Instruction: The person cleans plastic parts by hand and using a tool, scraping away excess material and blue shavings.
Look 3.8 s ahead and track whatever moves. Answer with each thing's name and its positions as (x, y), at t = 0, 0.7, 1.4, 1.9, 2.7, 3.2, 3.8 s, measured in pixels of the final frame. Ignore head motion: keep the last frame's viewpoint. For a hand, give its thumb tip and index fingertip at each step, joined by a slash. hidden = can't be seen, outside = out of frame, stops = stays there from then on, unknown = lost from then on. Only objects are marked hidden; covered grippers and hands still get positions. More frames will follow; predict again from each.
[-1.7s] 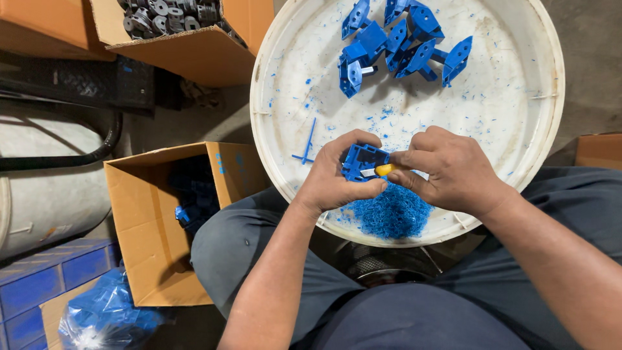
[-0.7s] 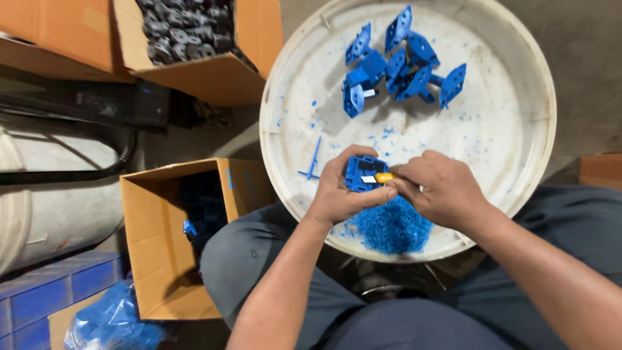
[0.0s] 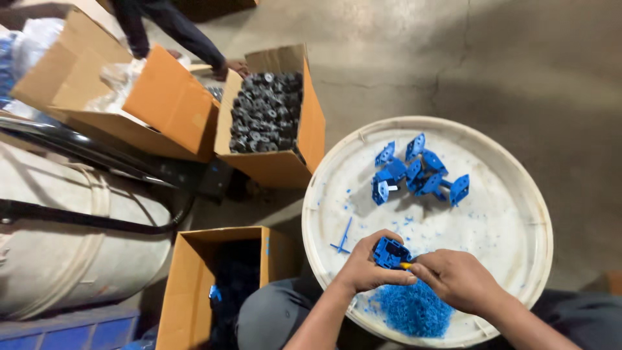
yellow utility knife: (407, 265) (503, 344) (466, 349) (446, 347) (392, 310) (353, 284) (456, 204)
blue plastic part: (391, 254) (410, 325) outside outside (464, 347) outside hidden
left hand: (411, 280)/(402, 250) outside/(416, 320) outside outside (411, 309)/(401, 294) (409, 329)/(408, 309) (400, 255)/(395, 253)
right hand: (415, 270)/(413, 268) outside/(473, 338) outside outside (468, 324)/(466, 315) (342, 304)/(334, 284) (452, 215)/(442, 182)

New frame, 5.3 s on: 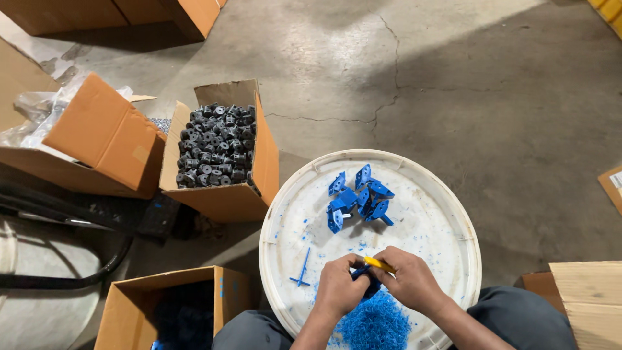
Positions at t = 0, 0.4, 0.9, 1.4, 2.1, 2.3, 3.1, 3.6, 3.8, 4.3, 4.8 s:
yellow utility knife: (377, 263) (373, 267) (387, 261) (381, 249) (371, 270) (370, 271) (369, 274) (369, 277) (369, 283) stops
blue plastic part: (367, 281) (364, 281) (352, 266) (350, 268) (356, 284) stops
left hand: (366, 274)/(365, 264) (363, 273)/(367, 265) (347, 268)/(343, 259) (334, 245)/(339, 250) (351, 249)/(350, 239) (353, 250)/(352, 241) (356, 251)/(355, 243) (357, 252)/(356, 243) (355, 252)/(354, 244) stops
right hand: (374, 271)/(376, 264) (376, 272)/(379, 266) (383, 272)/(392, 266) (381, 261)/(371, 240) (354, 303)/(364, 269) (353, 304)/(366, 272) (354, 307)/(374, 281) (353, 304)/(371, 284) (350, 303)/(369, 289) stops

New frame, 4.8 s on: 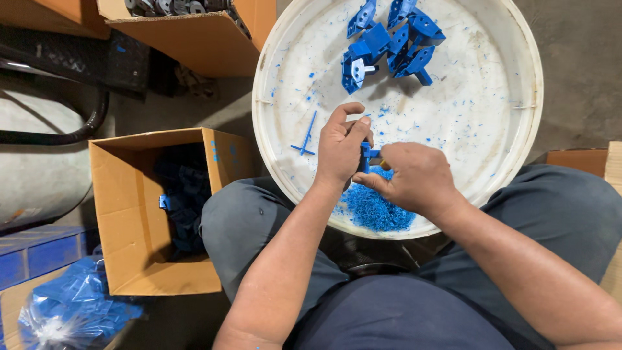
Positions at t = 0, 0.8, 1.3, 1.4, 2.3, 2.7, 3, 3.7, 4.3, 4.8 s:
yellow utility knife: (383, 162) (372, 153) (364, 147) (368, 147) (388, 147) (389, 146) outside hidden hidden hidden
blue plastic part: (365, 157) (359, 157) (320, 152) (319, 152) (356, 157) (353, 156) (356, 151) (354, 162) (347, 161) (339, 154)
left hand: (367, 120)/(367, 112) (352, 118)/(346, 110) (318, 111)/(334, 125) (322, 108)/(337, 124) (363, 133)/(359, 138) (359, 125)/(357, 134) (363, 117)/(359, 128) (361, 131)/(356, 142) (357, 124)/(355, 139) (349, 113)/(348, 115)
right hand: (356, 181)/(386, 169) (350, 179)/(371, 167) (356, 160)/(356, 149) (360, 156)/(361, 150) (373, 139)/(372, 148) (375, 145)/(368, 134) outside outside (439, 139)/(426, 113) (391, 138)/(400, 98)

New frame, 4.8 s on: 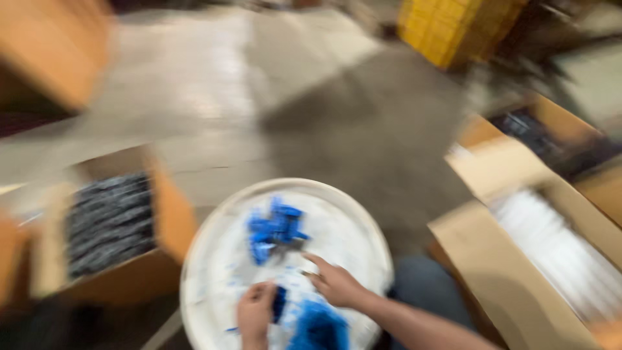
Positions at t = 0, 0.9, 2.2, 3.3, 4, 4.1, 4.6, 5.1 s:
yellow utility knife: hidden (551, 138) hidden (311, 295) (310, 292) (309, 290) (305, 296) (307, 303)
blue plastic part: (278, 303) (283, 300) (283, 296) (298, 300) (295, 298) (294, 297) (294, 301) (295, 304)
left hand: (273, 271)/(275, 273) (275, 263)/(282, 268) (276, 268)/(277, 276) (284, 280)/(284, 276) (279, 279)/(278, 276) (279, 278)/(278, 274) (284, 280)/(283, 275) (285, 282)/(283, 277)
right hand: (306, 274)/(301, 248) (568, 100)/(575, 84) (303, 287)/(281, 266) (301, 324)/(318, 299) (297, 318)/(313, 296) (297, 320)/(310, 295) (294, 323)/(312, 300) (292, 325)/(315, 308)

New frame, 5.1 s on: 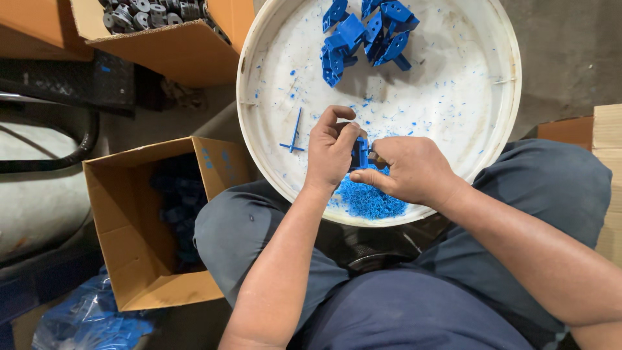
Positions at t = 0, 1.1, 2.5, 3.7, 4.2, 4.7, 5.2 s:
yellow utility knife: (377, 160) hidden (374, 135) hidden (372, 141) stops
blue plastic part: (360, 155) (319, 146) (356, 145) (364, 144) (349, 132) (354, 124) (354, 125)
left hand: (355, 125)/(354, 119) (312, 124)/(310, 121) (351, 116)/(357, 130) (360, 112)/(363, 132) (340, 111)/(347, 122) (344, 137)/(345, 136) (349, 137)/(348, 133)
right hand: (353, 179)/(384, 168) (336, 169)/(347, 155) (352, 168)/(377, 136) (352, 174)/(385, 149) (353, 156)/(375, 152) (351, 152)/(381, 149) (355, 149)/(382, 154)

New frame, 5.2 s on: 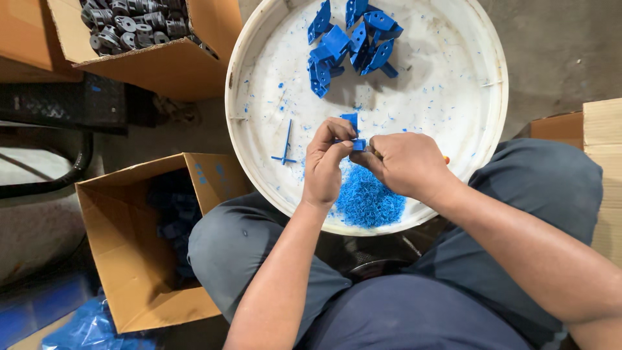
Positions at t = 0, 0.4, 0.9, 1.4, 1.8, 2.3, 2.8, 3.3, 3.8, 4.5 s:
yellow utility knife: (373, 148) (380, 143) (371, 145) (373, 148) (370, 157) (372, 164) (369, 159) (368, 155) (366, 160) (424, 156)
blue plastic part: (352, 133) (350, 145) (355, 150) (358, 153) (356, 153) (356, 151) (356, 152) (353, 150) stops
left hand: (347, 147)/(346, 142) (339, 119)/(346, 132) (345, 119)/(351, 139) (349, 120)/(354, 140) (347, 119)/(352, 139) (347, 119)/(350, 139) (347, 119)/(351, 137) (341, 118)/(346, 138) (343, 119)/(346, 140) (338, 121)/(338, 132)
right hand: (354, 158)/(382, 162) (359, 161)/(377, 148) (355, 183)/(375, 148) (356, 189)/(377, 152) (350, 187)/(376, 160) (350, 185)/(378, 167) (349, 186)/(381, 167) (348, 184)/(377, 163) (348, 184)/(379, 167) (345, 179)/(371, 166)

